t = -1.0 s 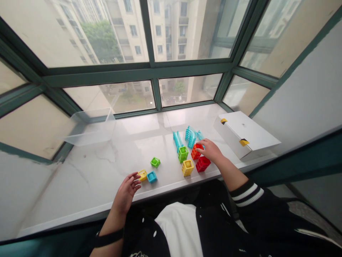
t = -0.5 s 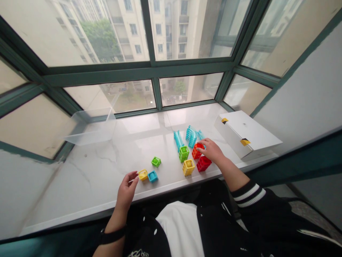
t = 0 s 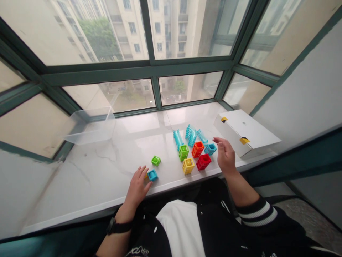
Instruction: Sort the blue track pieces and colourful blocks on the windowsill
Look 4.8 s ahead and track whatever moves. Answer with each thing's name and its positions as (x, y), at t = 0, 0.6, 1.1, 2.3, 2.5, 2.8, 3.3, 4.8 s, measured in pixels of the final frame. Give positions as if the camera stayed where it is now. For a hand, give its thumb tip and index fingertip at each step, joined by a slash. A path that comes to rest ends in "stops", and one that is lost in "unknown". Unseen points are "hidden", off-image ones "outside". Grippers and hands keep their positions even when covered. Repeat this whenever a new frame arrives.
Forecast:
blue cube block: (153, 176) (154, 176) (156, 176) (186, 164) (192, 159) (200, 154) (216, 150) (213, 145)
left hand: (150, 181)/(149, 169) (152, 179)/(153, 172) (155, 180)/(155, 172) (182, 169)/(183, 161) (187, 169)/(185, 154) (198, 167)/(195, 150) (217, 162)/(213, 145) (145, 171)/(144, 164)
right hand: (219, 144)/(213, 139) (221, 150)/(218, 144) (219, 151)/(222, 143) (184, 173)/(184, 154) (189, 169)/(192, 149) (197, 163)/(199, 146) (213, 158)/(215, 143) (208, 149)/(211, 142)

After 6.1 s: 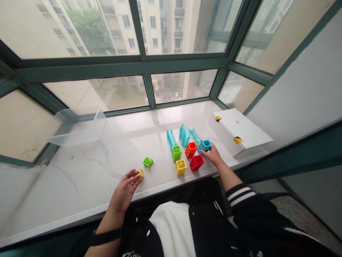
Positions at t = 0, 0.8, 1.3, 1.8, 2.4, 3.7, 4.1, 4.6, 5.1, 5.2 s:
green cube block: (148, 163) (148, 163) (148, 163) (148, 163) (148, 163) (154, 161) (162, 169) (170, 168) (176, 164) (178, 162)
left hand: (135, 178)/(134, 171) (134, 178)/(135, 171) (133, 179)/(134, 172) (128, 178)/(129, 171) (136, 177)/(131, 171) (151, 168)/(149, 158) (163, 180)/(160, 164) (169, 179)/(165, 164) (175, 173)/(172, 160) (176, 170)/(174, 158)
right hand: (201, 150)/(204, 144) (201, 150)/(204, 145) (202, 150)/(204, 145) (202, 150)/(205, 144) (211, 160)/(214, 156) (188, 163)/(185, 157) (165, 174)/(161, 160) (171, 174)/(170, 162) (174, 173)/(173, 152) (175, 170)/(175, 150)

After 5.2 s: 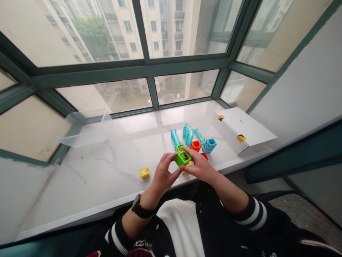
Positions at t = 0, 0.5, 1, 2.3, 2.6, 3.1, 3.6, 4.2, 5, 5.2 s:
green cube block: (183, 158) (193, 143) (186, 143) (182, 147) stops
left hand: (182, 167)/(179, 155) (176, 154)/(176, 145) (179, 154)/(179, 146) (179, 155)/(179, 146) (179, 155)/(179, 146) (179, 154)/(179, 146) (179, 155)/(179, 146) (179, 154)/(179, 145) (145, 175)/(142, 168) (145, 176)/(142, 168)
right hand: (181, 167)/(180, 147) (190, 149)/(191, 138) (183, 148)/(182, 139) (186, 150)/(180, 138) (185, 151)/(179, 138) (185, 151)/(180, 140) (185, 150)/(182, 142) (185, 150)/(183, 143) (186, 152)/(180, 137) (187, 150)/(183, 134)

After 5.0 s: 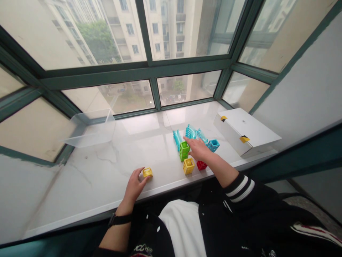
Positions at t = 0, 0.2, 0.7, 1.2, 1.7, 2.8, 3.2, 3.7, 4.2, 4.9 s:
yellow cube block: (148, 173) (148, 172) (157, 165) (167, 168) (170, 166) (182, 165) (196, 160) (197, 157) (192, 160) (190, 161)
left hand: (148, 175)/(145, 168) (148, 176)/(146, 168) (157, 171)/(151, 162) (167, 175)/(160, 163) (170, 175)/(165, 159) (181, 175)/(176, 158) (188, 172)/(184, 157) (188, 172)/(186, 162) stops
right hand: (189, 152)/(183, 137) (191, 150)/(186, 134) (185, 158)/(181, 150) (173, 169)/(168, 163) (171, 173)/(171, 157) (184, 175)/(181, 157) (198, 168)/(195, 153) (199, 164)/(196, 150) (195, 165)/(190, 152) (193, 166)/(188, 154)

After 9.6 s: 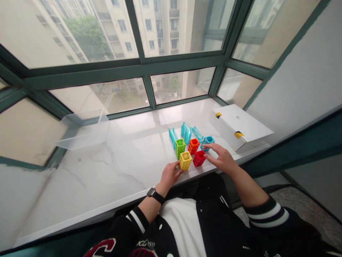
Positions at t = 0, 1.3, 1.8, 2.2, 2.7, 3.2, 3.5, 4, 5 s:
yellow cube block: (185, 158) (185, 158) (185, 158) (185, 158) (185, 158) (185, 158) (185, 158) (185, 158) (170, 171)
stack of yellow blocks: (184, 166) (184, 166) (184, 166) (184, 166) (184, 166) (184, 166) (184, 166) (184, 166) (162, 178)
left hand: (182, 171)/(181, 164) (175, 171)/(174, 164) (142, 178)/(142, 173) (142, 178)/(143, 176) (144, 179)/(143, 188) (143, 180)/(143, 188) (143, 180)/(143, 189) (143, 178)/(143, 187) (142, 177)/(144, 177)
right hand: (206, 155)/(202, 146) (200, 159)/(197, 151) (210, 147)/(207, 145) (213, 153)/(212, 158) (209, 155)/(209, 157) (209, 155)/(209, 157) (210, 156)/(209, 157) (216, 150)/(214, 149) (175, 172)/(165, 167)

